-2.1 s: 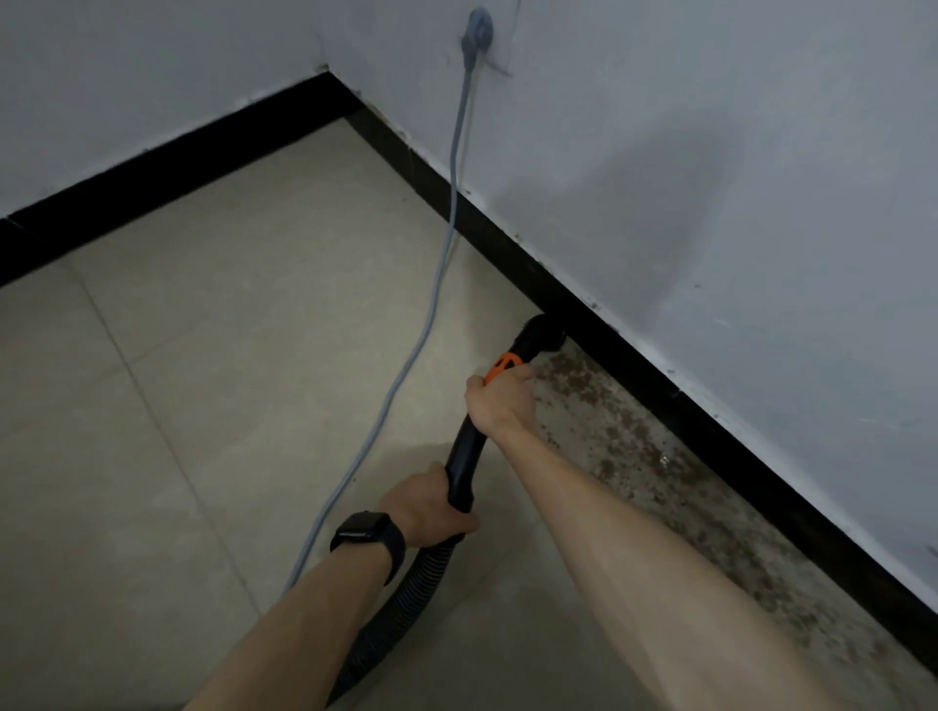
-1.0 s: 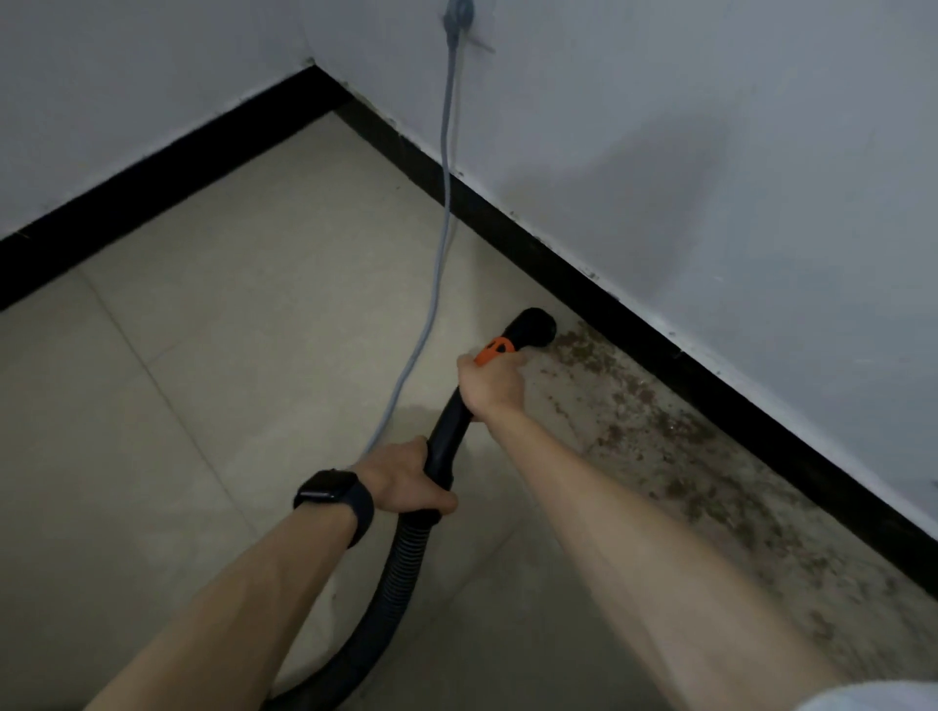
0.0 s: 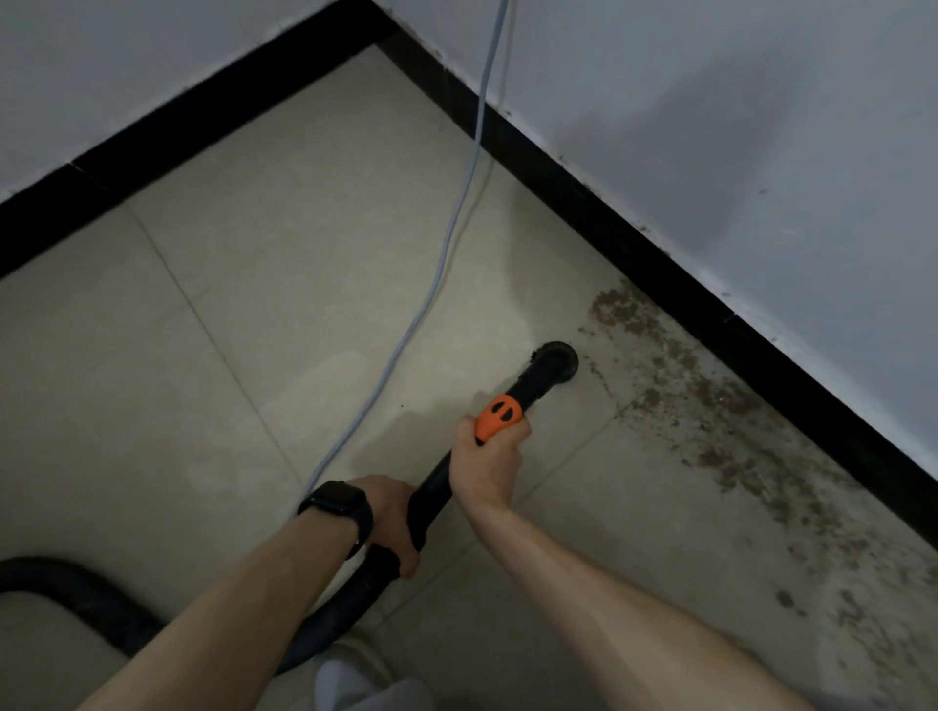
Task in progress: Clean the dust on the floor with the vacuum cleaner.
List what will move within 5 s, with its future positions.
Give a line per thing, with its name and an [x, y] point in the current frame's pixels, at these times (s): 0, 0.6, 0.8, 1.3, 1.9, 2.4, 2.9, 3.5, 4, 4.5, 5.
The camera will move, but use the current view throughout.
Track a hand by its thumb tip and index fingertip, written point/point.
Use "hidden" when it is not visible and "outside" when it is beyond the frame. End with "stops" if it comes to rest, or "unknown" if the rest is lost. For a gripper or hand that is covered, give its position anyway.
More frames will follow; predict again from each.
black vacuum hose with orange-trimmed handle and brush nozzle: [497, 418] [457, 372] [476, 397] [510, 451] [388, 481] [408, 466] [557, 378] [570, 333] [564, 320] [578, 325] [561, 315]
left hand: [416, 577]/[410, 536] [424, 551]/[406, 529] [407, 570]/[394, 543] [424, 599]/[397, 566] [319, 689]/[297, 647] [358, 639]/[333, 602] [473, 509]/[463, 480] [507, 448]/[496, 398] [517, 452]/[500, 411] [543, 467]/[524, 423] [520, 454]/[499, 403]
right hand: [473, 420]/[509, 417] [424, 383]/[451, 376] [448, 402]/[477, 403] [476, 447]/[502, 456] [345, 488]/[381, 488] [381, 475]/[405, 476] [532, 379]/[545, 385] [539, 326]/[568, 342] [548, 328]/[579, 334] [563, 333]/[594, 338] [540, 321]/[572, 326]

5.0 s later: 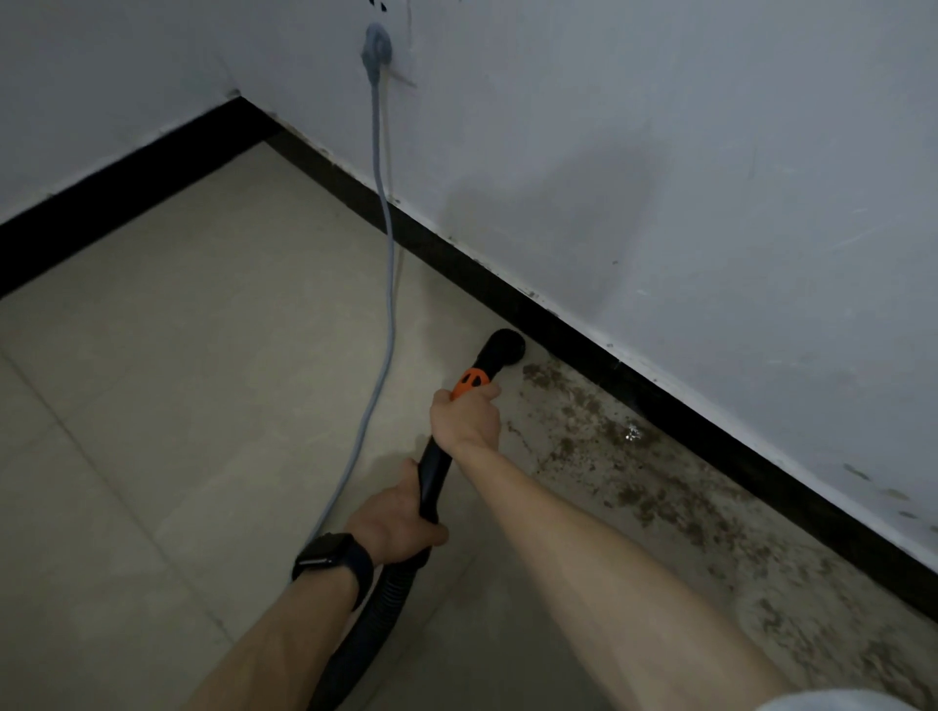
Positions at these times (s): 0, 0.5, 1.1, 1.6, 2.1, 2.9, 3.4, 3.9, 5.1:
black vacuum hose with orange-trimmed handle and brush nozzle: [469, 384] [475, 437] [541, 526] [523, 500] [490, 553] [532, 424] [482, 384] [501, 400] [518, 414]
left hand: [447, 533]/[421, 481] [432, 606]/[415, 550] [470, 484]/[470, 488] [420, 682]/[434, 616] outside [455, 571]/[437, 525] [439, 538]/[431, 508] [484, 570]/[475, 549] [508, 593]/[504, 571]
right hand: [449, 393]/[481, 392] [454, 439]/[487, 438] [509, 534]/[522, 538] [493, 503]/[500, 508] [458, 562]/[461, 566] [507, 420]/[516, 435] [446, 395]/[461, 397] [467, 425]/[504, 409] [482, 441]/[525, 424]

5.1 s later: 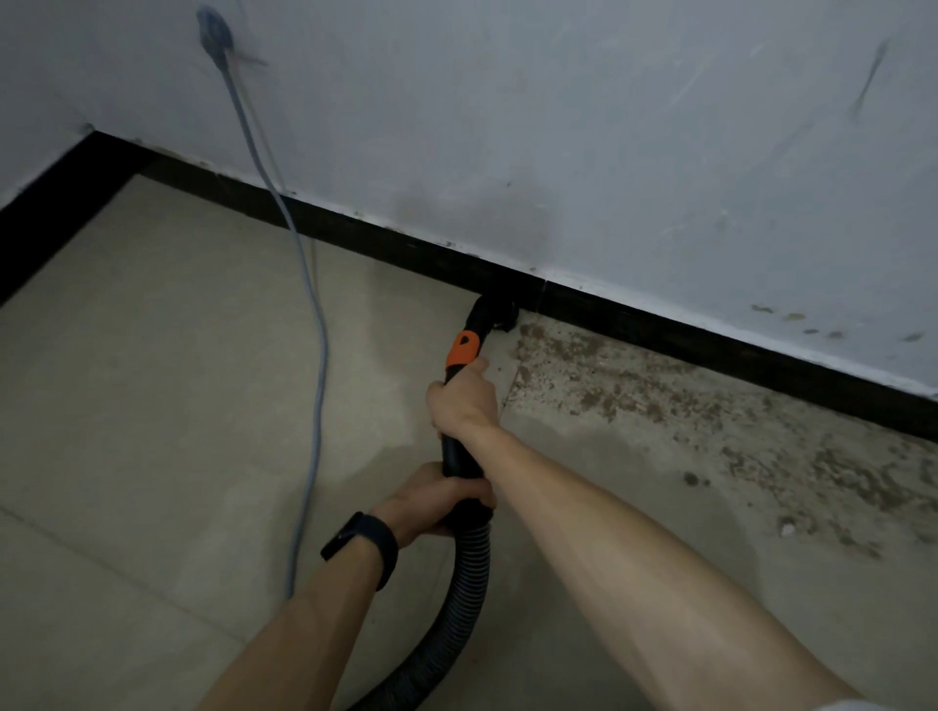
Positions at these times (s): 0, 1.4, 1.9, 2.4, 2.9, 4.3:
black vacuum hose with orange-trimmed handle and brush nozzle: [463, 350] [434, 450] [464, 393] [468, 361] [484, 360] [451, 438]
left hand: [497, 503]/[492, 492] [410, 647]/[406, 633] [460, 560]/[452, 550] [485, 521]/[483, 513] [497, 520]/[496, 511] [419, 630]/[429, 618]
right hand: [439, 386]/[476, 361] [397, 484]/[435, 460] [431, 424]/[459, 408] [439, 395]/[475, 372] [456, 394]/[494, 372] [410, 468]/[460, 443]

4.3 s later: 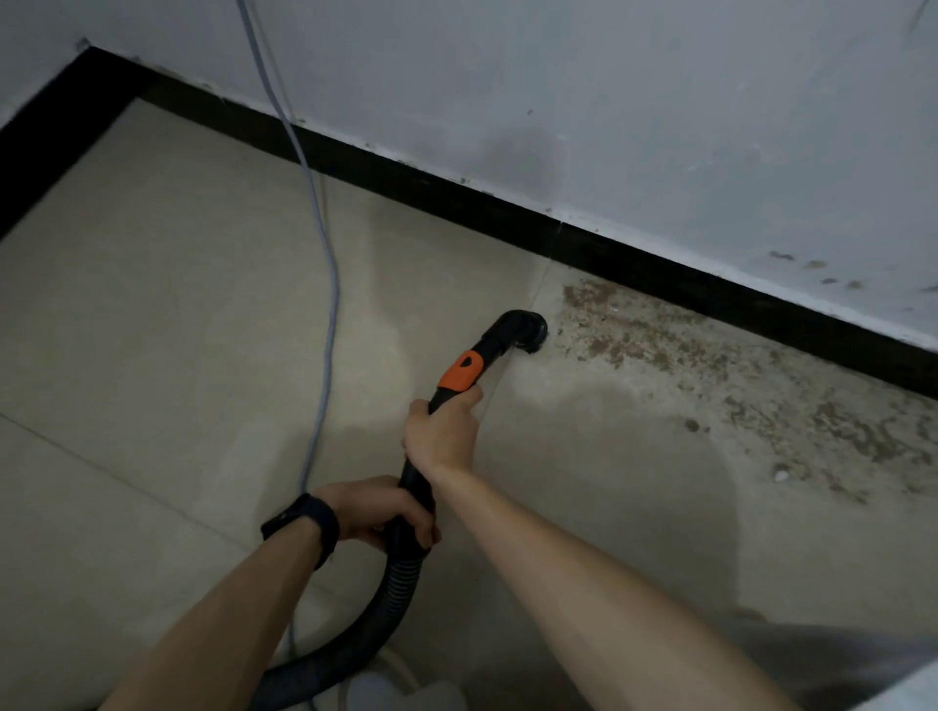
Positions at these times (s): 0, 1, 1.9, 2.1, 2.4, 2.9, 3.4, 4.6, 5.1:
black vacuum hose with orange-trimmed handle and brush nozzle: [462, 374] [512, 313] [519, 327] [516, 334] [500, 357] [486, 370] [484, 388] [553, 326] [549, 321]
left hand: [429, 544]/[437, 537] [535, 456]/[493, 411] [510, 476]/[493, 467] [497, 484]/[481, 473] [464, 508]/[447, 490] [447, 523]/[432, 501] [441, 541]/[427, 523] [547, 474]/[534, 467] [532, 467]/[518, 460]
right hand: [421, 402]/[470, 381] [489, 344]/[528, 326] [486, 355]/[516, 339] [481, 361]/[510, 347] [457, 386]/[487, 372] [440, 404]/[468, 390] [441, 417]/[469, 406] [512, 361]/[547, 340] [509, 354]/[540, 336]

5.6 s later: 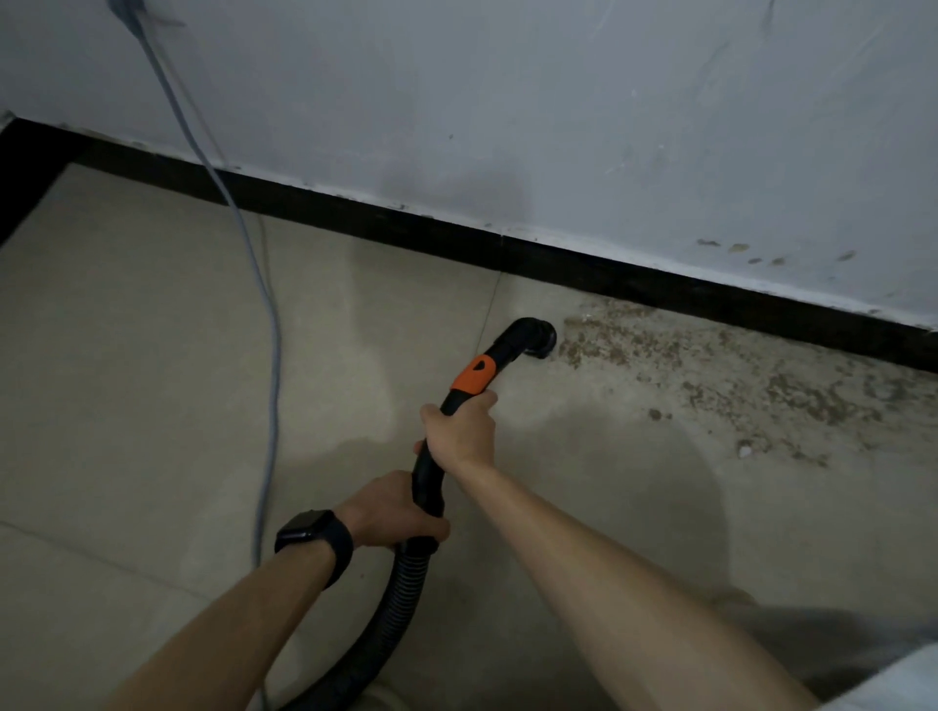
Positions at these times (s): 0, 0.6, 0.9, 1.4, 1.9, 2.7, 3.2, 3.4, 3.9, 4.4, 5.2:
black vacuum hose with orange-trimmed handle and brush nozzle: [473, 377] [445, 426] [419, 417] [495, 349] [502, 339] [543, 354] [504, 338] [487, 343] [463, 411] [515, 415] [543, 355]
left hand: [446, 533]/[432, 526] [416, 598]/[398, 584] [390, 590]/[376, 578] [470, 497]/[455, 489] [510, 483]/[502, 480] [559, 499]/[544, 497] [507, 483]/[493, 481] [484, 488]/[475, 483] [420, 573]/[410, 563] [476, 579]/[461, 567] [524, 503]/[499, 492]
right hand: [431, 411]/[463, 392] [403, 465]/[430, 445] [377, 457]/[406, 438] [458, 380]/[482, 369] [464, 376]/[498, 353] [511, 395]/[538, 378] [465, 375]/[495, 357] [451, 378]/[487, 359] [417, 443]/[447, 430] [470, 448]/[498, 438] [504, 390]/[531, 369]

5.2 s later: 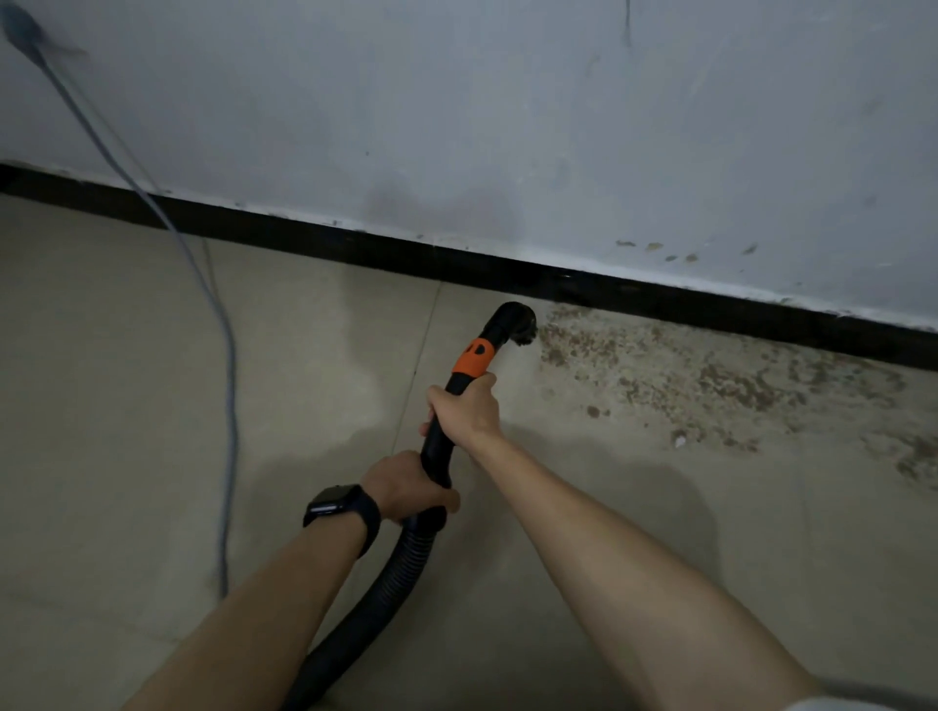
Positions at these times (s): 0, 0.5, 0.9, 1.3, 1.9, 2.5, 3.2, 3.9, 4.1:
black vacuum hose with orange-trimmed handle and brush nozzle: [473, 359] [485, 343] [502, 348] [512, 359] [501, 403] [497, 471] [528, 431] [523, 386] [516, 377]
left hand: [459, 506]/[438, 497] [480, 484]/[468, 476] [523, 492]/[504, 491] [549, 513]/[537, 512] [542, 566]/[537, 565] [519, 663]/[507, 643] [533, 599]/[519, 593] [535, 524]/[515, 519] [530, 513]/[515, 509]
right hand: [435, 395]/[465, 373] [447, 375]/[486, 357] [469, 381]/[505, 373] [475, 399]/[505, 388] [469, 453]/[494, 426] [469, 520]/[490, 495] [492, 473]/[517, 448] [483, 424]/[513, 402] [471, 426]/[501, 396]

